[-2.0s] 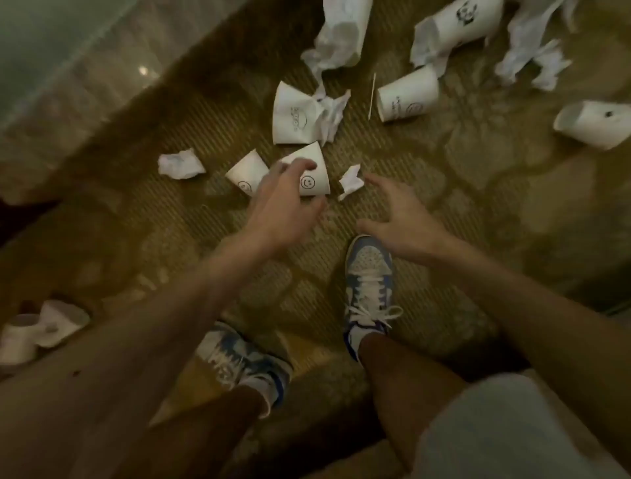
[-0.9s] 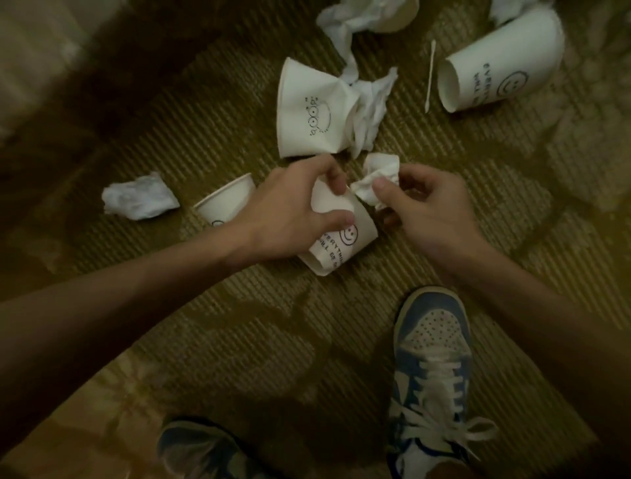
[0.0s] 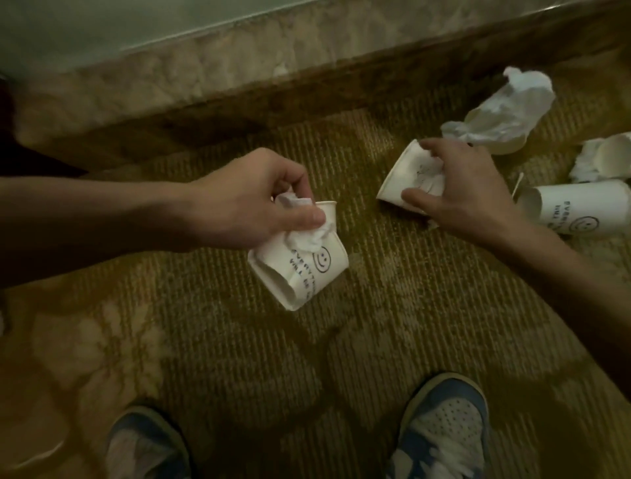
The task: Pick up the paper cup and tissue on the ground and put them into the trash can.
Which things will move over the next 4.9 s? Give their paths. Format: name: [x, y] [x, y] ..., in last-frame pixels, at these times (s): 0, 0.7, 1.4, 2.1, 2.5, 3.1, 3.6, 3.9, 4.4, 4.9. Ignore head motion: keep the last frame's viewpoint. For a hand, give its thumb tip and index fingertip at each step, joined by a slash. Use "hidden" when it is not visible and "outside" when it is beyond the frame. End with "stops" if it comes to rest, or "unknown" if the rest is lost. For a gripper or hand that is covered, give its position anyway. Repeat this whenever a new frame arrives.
flattened smiley paper cup: [301, 263] [283, 283] [96, 254] outside outside stops
smiley paper cup: [326, 213] [326, 213] outside hidden hidden outside outside outside hidden hidden
flattened cartoon-face paper cup: [412, 178] [362, 212] [36, 119] hidden hidden hidden hidden outside outside hidden
small crumpled tissue: [304, 223] [262, 264] outside hidden outside hidden hidden hidden hidden hidden
left hand: [328, 216]/[314, 221] [273, 257]/[276, 191] outside unknown
right hand: [403, 192]/[420, 141] [356, 206]/[343, 199] outside unknown

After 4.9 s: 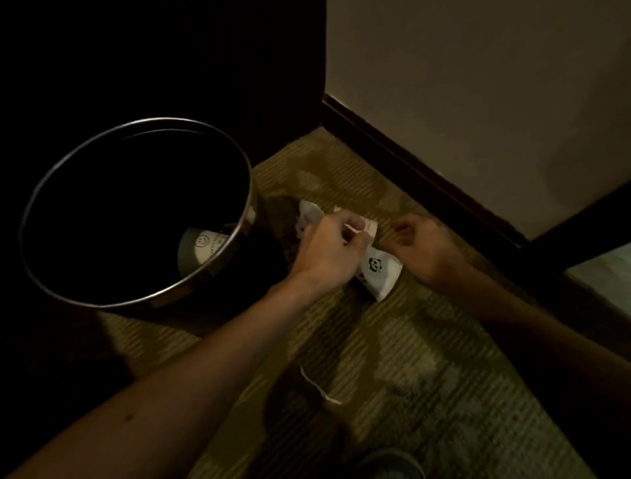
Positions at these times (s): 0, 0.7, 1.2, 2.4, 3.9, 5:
smiley paper cup with lettering: [359, 224] [352, 229] [379, 262] [379, 304] [176, 179] [114, 266]
crushed panda paper cup: [379, 271] [379, 280] [402, 239] [397, 280] [211, 108] [193, 175]
crumpled tissue scrap: [309, 216] [309, 216] [309, 216] hidden [98, 275] hidden
left hand: [371, 228]/[367, 225] [350, 230]/[334, 228] [363, 235]/[369, 254] [341, 333]/[336, 333] [65, 182]/[126, 207] [125, 149]/[133, 104]
right hand: [378, 240]/[388, 227] [375, 283]/[387, 275] [409, 241]/[391, 245] [407, 280]/[385, 284] [239, 107]/[217, 115] [205, 165]/[227, 125]

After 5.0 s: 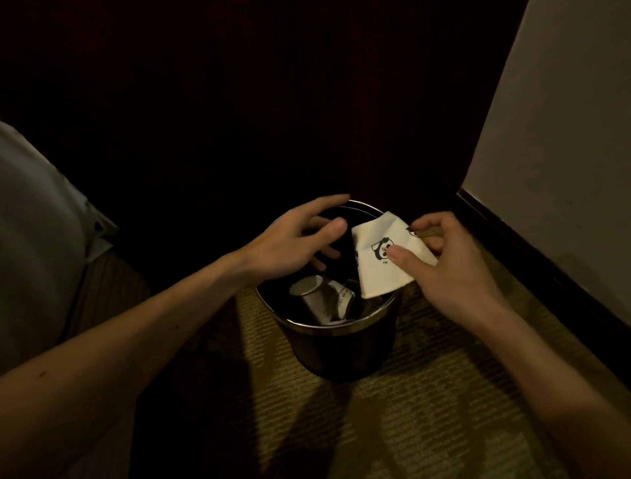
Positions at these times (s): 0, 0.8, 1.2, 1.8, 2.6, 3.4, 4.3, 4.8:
crushed panda paper cup: [387, 254] [332, 300] stops
left hand: [346, 227]/[348, 196] [383, 239]/[373, 245] outside outside unknown
right hand: [389, 246]/[410, 222] [417, 265]/[408, 257] outside outside unknown

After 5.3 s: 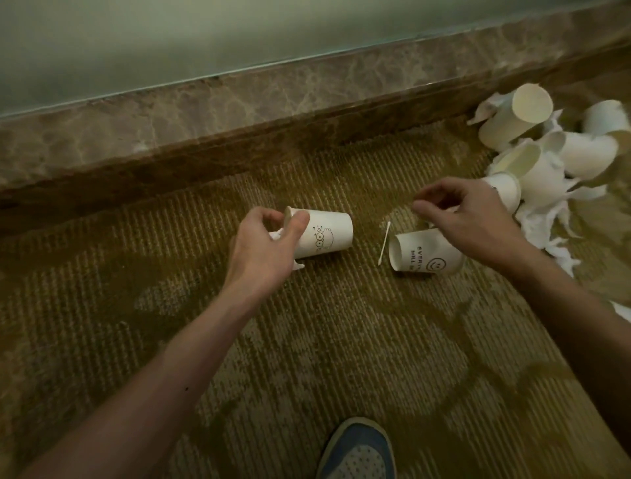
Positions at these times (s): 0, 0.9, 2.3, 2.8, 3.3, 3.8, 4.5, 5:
large tissue with a tail: [279, 237] [182, 204] hidden hidden hidden hidden hidden hidden
cartoon-face paper cup: [319, 232] [226, 239] hidden hidden hidden hidden hidden hidden
smiley paper cup with lettering: [426, 253] [327, 231] hidden hidden hidden hidden hidden hidden
cotton swab: [384, 243] [384, 243] [384, 243] [384, 243] [384, 243] [384, 243] [384, 243] [391, 230]
left hand: [301, 209]/[286, 214] [218, 203]/[188, 227] unknown
right hand: [409, 202]/[410, 199] [300, 239]/[304, 181] unknown

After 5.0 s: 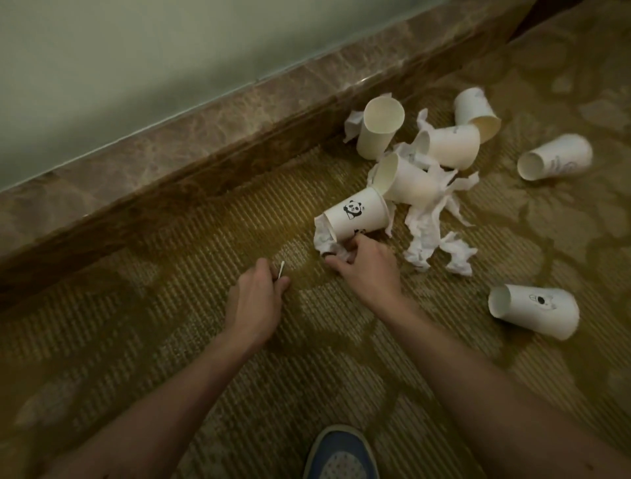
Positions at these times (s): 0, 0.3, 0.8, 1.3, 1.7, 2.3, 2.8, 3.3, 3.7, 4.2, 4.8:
cotton swab: [281, 270] [305, 263] hidden hidden hidden hidden hidden hidden hidden hidden hidden
small crumpled tissue piece: [326, 238] [322, 244] [356, 301] [371, 290] [361, 264] hidden hidden hidden hidden hidden hidden
long torn tissue: [430, 225] [430, 225] [430, 225] [430, 225] [428, 233] [417, 261] [407, 267] [375, 264] [363, 256] [371, 267] [359, 229]
torn tissue strip: [385, 202] [385, 202] [385, 202] [385, 202] [385, 202] [385, 202] [385, 202] [385, 202] [373, 199] [390, 244] [385, 209]
crumpled torn tissue: [418, 153] [418, 153] [418, 153] [418, 153] [418, 153] [418, 153] [418, 153] [418, 153] [418, 153] [418, 153] [404, 166]
left hand: [283, 275]/[275, 277] [300, 267]/[302, 271] [331, 245]/[355, 273] [381, 264]/[397, 315] [377, 247]/[390, 264] [356, 224]/[384, 253] [383, 210]/[417, 238] [355, 223]/[370, 242] [344, 202]/[362, 224] [356, 187]/[393, 228] [366, 160]/[364, 201]
right hand: [327, 254]/[345, 250] [332, 259]/[338, 264] [367, 327]/[370, 332] [396, 325]/[387, 330] [411, 233]/[434, 223] [403, 280]/[407, 276] [403, 246]/[402, 240] [424, 216]/[392, 227] [403, 210]/[372, 228] [436, 210]/[404, 249] [415, 174]/[420, 160]

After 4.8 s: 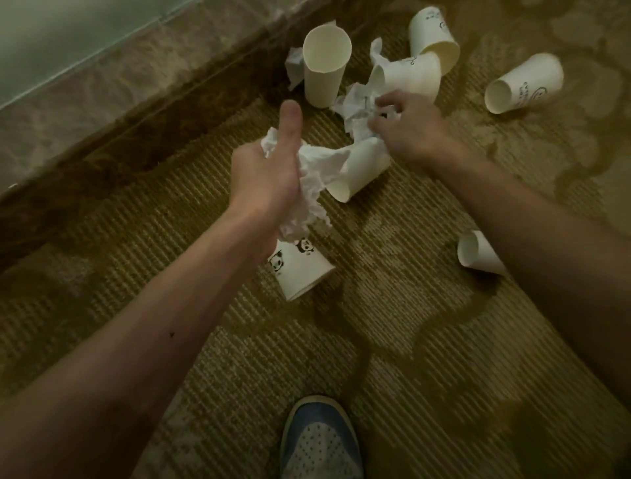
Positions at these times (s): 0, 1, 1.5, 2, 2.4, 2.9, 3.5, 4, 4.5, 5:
panda paper cup: [299, 267] [299, 267] [299, 267] [276, 277] outside hidden hidden hidden hidden hidden
long torn tissue: [304, 188] [284, 164] [299, 202] [235, 255] outside hidden hidden hidden hidden hidden
torn tissue strip: [323, 160] [292, 130] [301, 177] [225, 241] hidden hidden hidden hidden hidden hidden
crumpled torn tissue: [359, 109] [341, 103] [307, 191] hidden hidden hidden hidden hidden hidden hidden
left hand: [296, 100]/[308, 153] [268, 103]/[285, 138] [299, 140]/[312, 166] [240, 217]/[241, 238] outside unknown
right hand: [368, 116]/[375, 99] [335, 92]/[337, 89] [305, 180]/[287, 165] [252, 266]/[274, 230] outside unknown

